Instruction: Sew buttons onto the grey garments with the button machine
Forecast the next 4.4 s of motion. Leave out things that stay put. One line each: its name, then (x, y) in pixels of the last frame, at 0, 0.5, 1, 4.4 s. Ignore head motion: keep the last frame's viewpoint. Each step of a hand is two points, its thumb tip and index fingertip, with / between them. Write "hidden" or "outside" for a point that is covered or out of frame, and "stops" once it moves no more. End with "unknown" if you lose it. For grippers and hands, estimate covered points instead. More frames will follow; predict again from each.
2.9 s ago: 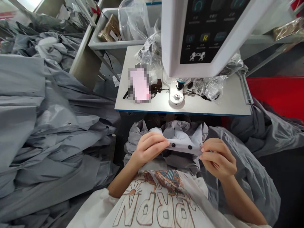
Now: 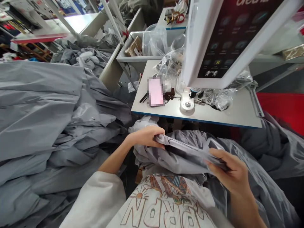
left hand: (164, 148)/(161, 141) (163, 138)/(158, 136) (161, 126)/(148, 128) (175, 144)/(179, 144)
right hand: (206, 161)/(205, 160) (234, 150)/(237, 149) (206, 144)/(206, 141) (191, 107)/(186, 105)

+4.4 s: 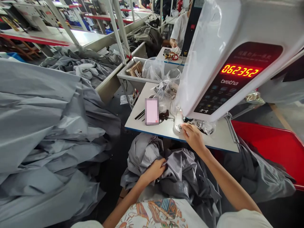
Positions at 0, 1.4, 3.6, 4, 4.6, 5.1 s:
grey garment: (173, 174) (174, 161) (162, 162) (168, 162) (177, 163) (177, 163)
left hand: (166, 165)/(170, 166) (177, 124)/(171, 130) (168, 119)/(179, 118) unknown
right hand: (184, 130)/(179, 128) (184, 124)/(184, 125) (163, 120)/(160, 114) (174, 132)/(166, 129) (212, 127)/(207, 125) (209, 128)/(204, 127)

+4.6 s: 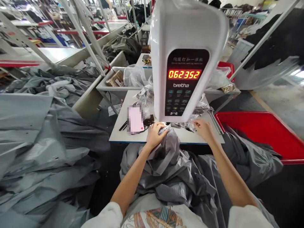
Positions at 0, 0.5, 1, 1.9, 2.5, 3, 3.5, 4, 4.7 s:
right hand: (196, 124)/(192, 123) (194, 125)/(190, 125) (193, 125)/(189, 124) (197, 126)/(198, 124) (167, 127)/(167, 130) (166, 127)/(166, 129) (168, 130)/(164, 129) (168, 133)/(163, 130) (172, 130)/(170, 130)

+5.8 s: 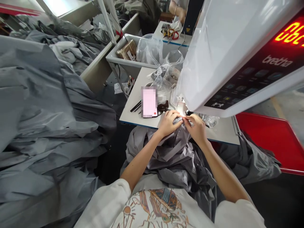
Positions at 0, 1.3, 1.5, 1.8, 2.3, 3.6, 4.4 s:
right hand: (185, 119)/(183, 119) (229, 94)/(226, 94) (231, 85)/(227, 85) (205, 110)/(201, 109) (200, 116)/(198, 115) (185, 117)/(186, 121) (183, 119)/(183, 119)

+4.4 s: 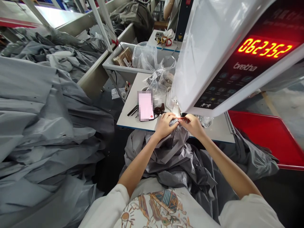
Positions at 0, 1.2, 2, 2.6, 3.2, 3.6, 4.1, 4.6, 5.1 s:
grey garment: (171, 158) (170, 168) (169, 166) (169, 167) (170, 161) (169, 162) (174, 164) (173, 162) (173, 159)
left hand: (178, 123)/(178, 119) (178, 123)/(177, 120) (178, 123)/(177, 120) (178, 123)/(177, 120) (173, 116)/(170, 119) (164, 117)/(162, 121) (179, 134)/(176, 129) (171, 122)/(169, 125) (171, 122)/(168, 125)
right hand: (179, 120)/(179, 120) (184, 119)/(183, 124) (184, 119)/(183, 124) (184, 119)/(182, 124) (189, 117)/(187, 122) (179, 131)/(178, 131) (187, 129)/(186, 129) (222, 93)/(219, 91) (209, 103)/(209, 102)

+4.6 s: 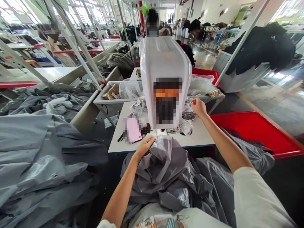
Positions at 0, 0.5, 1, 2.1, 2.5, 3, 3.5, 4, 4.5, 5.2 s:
left hand: (155, 138)/(155, 142) (155, 138)/(154, 142) (156, 139)/(156, 141) (157, 140)/(156, 140) (155, 139)/(157, 139) (157, 138)/(157, 139) (158, 134)/(157, 135) (159, 136)/(158, 135) (161, 137)/(162, 134) (162, 138)/(163, 134)
right hand: (191, 106)/(189, 104) (186, 114)/(186, 114) (188, 109)/(186, 108) (163, 135)/(163, 134) (163, 137)/(161, 134) (166, 139)/(167, 140) (164, 132)/(165, 134) (163, 133)/(164, 134) (166, 134)/(168, 135) (168, 141)/(163, 137)

